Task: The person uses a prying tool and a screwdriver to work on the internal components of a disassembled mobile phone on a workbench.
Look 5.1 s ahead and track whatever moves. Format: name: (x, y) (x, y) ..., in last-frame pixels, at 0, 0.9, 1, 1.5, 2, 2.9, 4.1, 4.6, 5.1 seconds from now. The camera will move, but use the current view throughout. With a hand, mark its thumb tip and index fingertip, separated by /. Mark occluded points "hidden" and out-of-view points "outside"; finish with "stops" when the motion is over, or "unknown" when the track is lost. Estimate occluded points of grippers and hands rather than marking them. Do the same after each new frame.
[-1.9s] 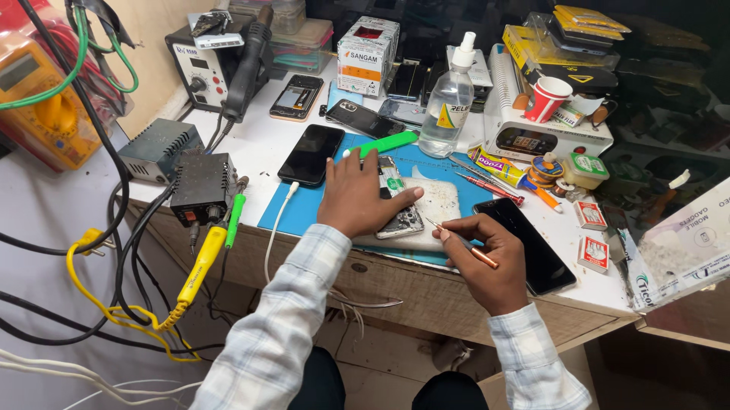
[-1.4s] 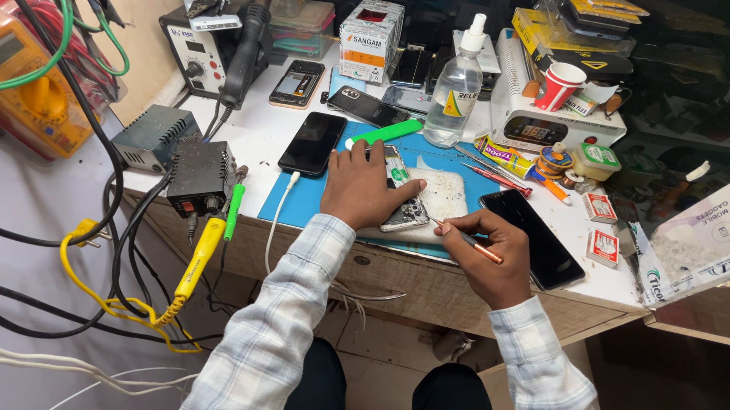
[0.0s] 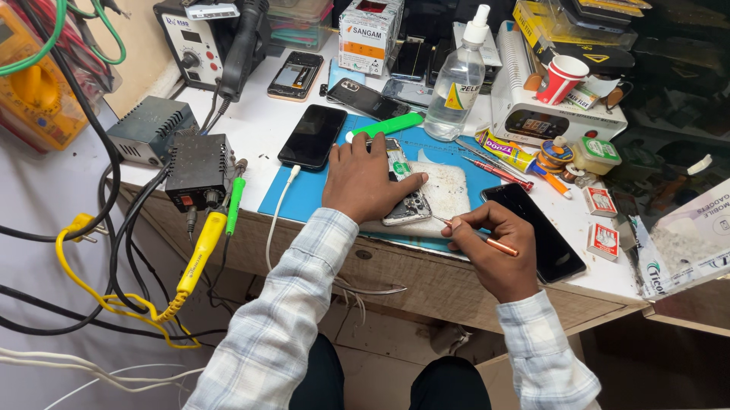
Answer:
copper and black precision prying tool: (480, 237) (476, 237) (474, 235) (474, 236) (470, 237) (471, 239) (461, 241) (467, 239) (461, 241)

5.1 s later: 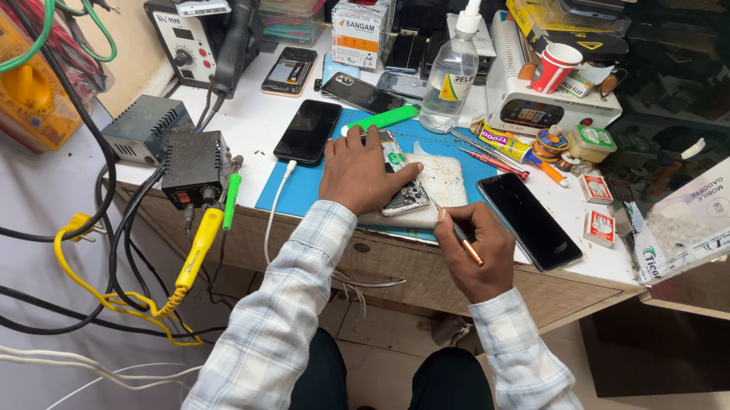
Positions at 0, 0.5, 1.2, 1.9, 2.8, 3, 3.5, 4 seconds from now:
copper and black precision prying tool: (459, 232) (458, 233) (457, 206) (447, 201) (485, 189) (475, 213) (454, 232) (452, 234)
left hand: (419, 170)/(368, 131) (420, 172)/(371, 131) (421, 171)/(373, 134) (418, 170)/(370, 129) (422, 171)/(379, 124) (416, 165)/(386, 131) stops
right hand: (442, 215)/(448, 216) (439, 218)/(445, 219) (434, 203)/(436, 194) (433, 213)/(434, 199) (456, 189)/(465, 175) (457, 199)/(450, 180) (434, 218)/(438, 220) (433, 219)/(438, 222)

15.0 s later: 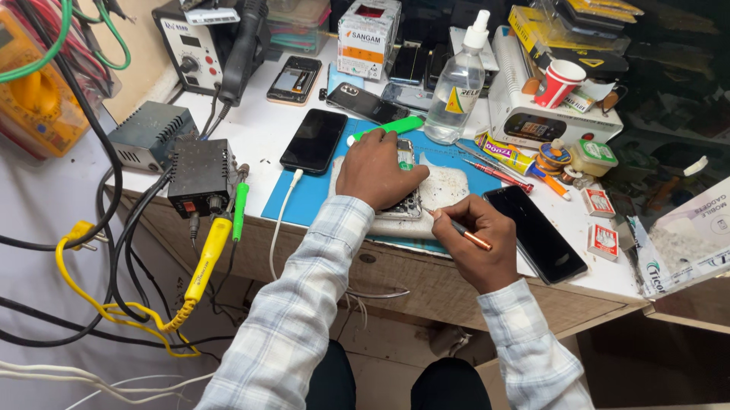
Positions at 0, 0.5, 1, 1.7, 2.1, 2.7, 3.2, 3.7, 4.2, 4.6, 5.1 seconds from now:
copper and black precision prying tool: (457, 227) (457, 226) (456, 225) (457, 221) (457, 223) (452, 219) (449, 199) (435, 202) (506, 177) (515, 188) (471, 213)
left hand: (420, 171)/(390, 144) (421, 172)/(389, 142) (421, 171)/(390, 143) (413, 186)/(396, 143) (414, 192)/(401, 159) (412, 191)/(399, 159) (409, 189)/(396, 157) (408, 188)/(398, 156) (429, 153)/(419, 132) (482, 164)/(464, 163) (421, 165)/(399, 109)
right hand: (437, 216)/(443, 218) (437, 215)/(444, 218) (437, 211)/(442, 216) (438, 210)/(444, 213) (437, 210)/(443, 214) (432, 209)/(437, 212) (434, 194)/(432, 182) (418, 201)/(412, 188) (518, 153)/(494, 170) (519, 164)/(505, 171) (457, 199)/(451, 199)

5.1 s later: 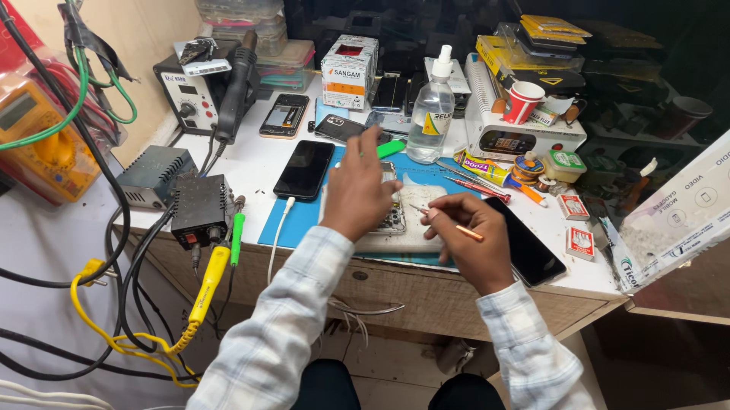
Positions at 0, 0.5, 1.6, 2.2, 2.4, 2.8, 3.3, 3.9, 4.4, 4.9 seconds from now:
copper and black precision prying tool: (449, 222) (441, 231) (413, 247) (417, 251) (417, 245) (418, 248) (446, 224) (440, 231) stops
disassembled phone with exposed internals: (382, 199) (377, 194) (362, 193) (367, 193) (367, 193) (366, 194) (368, 193) (375, 191) stops
left hand: (402, 182)/(377, 133) (397, 196)/(380, 169) (394, 195)/(384, 169) stops
right hand: (435, 210)/(431, 210) (420, 221)/(431, 227) (396, 235)/(407, 236) (401, 233)/(411, 238) (401, 233)/(412, 238) (402, 230)/(412, 233) (424, 216)/(430, 214) (418, 224)/(425, 226) stops

